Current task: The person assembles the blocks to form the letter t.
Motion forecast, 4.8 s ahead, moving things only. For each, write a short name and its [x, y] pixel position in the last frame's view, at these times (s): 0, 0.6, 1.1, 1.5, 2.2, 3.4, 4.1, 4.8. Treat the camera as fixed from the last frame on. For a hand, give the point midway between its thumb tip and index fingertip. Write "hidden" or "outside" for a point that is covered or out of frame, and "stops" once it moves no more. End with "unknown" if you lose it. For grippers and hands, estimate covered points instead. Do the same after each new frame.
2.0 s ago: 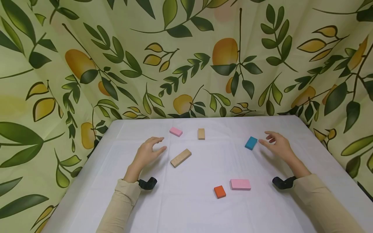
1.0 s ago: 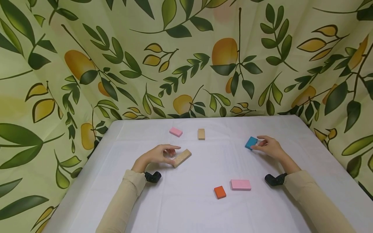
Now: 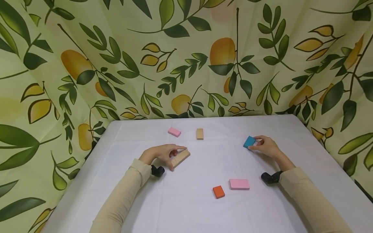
long wooden block: [180, 158] [182, 159] [183, 156] [186, 156] [195, 157] [200, 160] stops
left hand: [181, 160] [183, 161] [186, 158] [190, 157] [198, 159] [203, 162] stops

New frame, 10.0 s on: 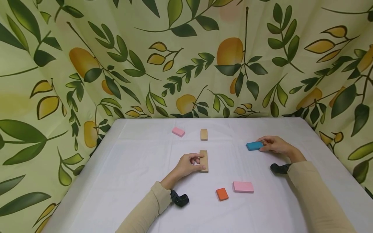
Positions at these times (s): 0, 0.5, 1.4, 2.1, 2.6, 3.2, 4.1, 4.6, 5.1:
blue block: [255, 146] [255, 145] [252, 147] [248, 147] [245, 146] [241, 147] [236, 146] [233, 145] [229, 145]
right hand: [262, 147] [263, 146] [259, 147] [255, 147] [252, 147] [248, 148] [243, 147] [239, 146] [235, 145]

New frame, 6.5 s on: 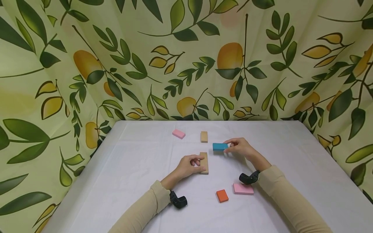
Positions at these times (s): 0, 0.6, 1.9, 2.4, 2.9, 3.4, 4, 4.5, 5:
blue block: [220, 147] [217, 147] [212, 148] stops
right hand: [226, 148] [223, 148] [218, 148] [216, 148] [216, 148] stops

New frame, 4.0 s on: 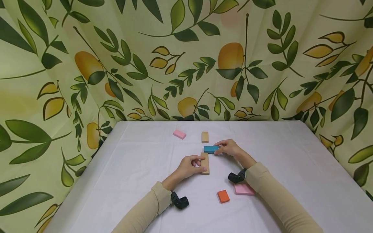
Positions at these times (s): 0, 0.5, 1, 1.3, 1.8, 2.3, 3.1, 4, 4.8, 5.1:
left hand: [208, 165] [208, 166] [208, 165] [208, 166] [208, 165] [208, 165] [208, 165] [207, 165] [204, 162] [201, 156]
right hand: [216, 150] [217, 151] [217, 152] [217, 151] [218, 147] [216, 148] [209, 159] [207, 164] [208, 164] unknown

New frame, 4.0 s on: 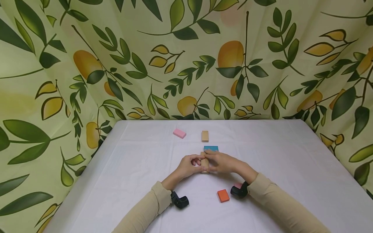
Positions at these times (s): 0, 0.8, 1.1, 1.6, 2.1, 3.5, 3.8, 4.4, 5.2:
left hand: [207, 165] [204, 161] [201, 155] [197, 152] [192, 147] [180, 136] [179, 134] stops

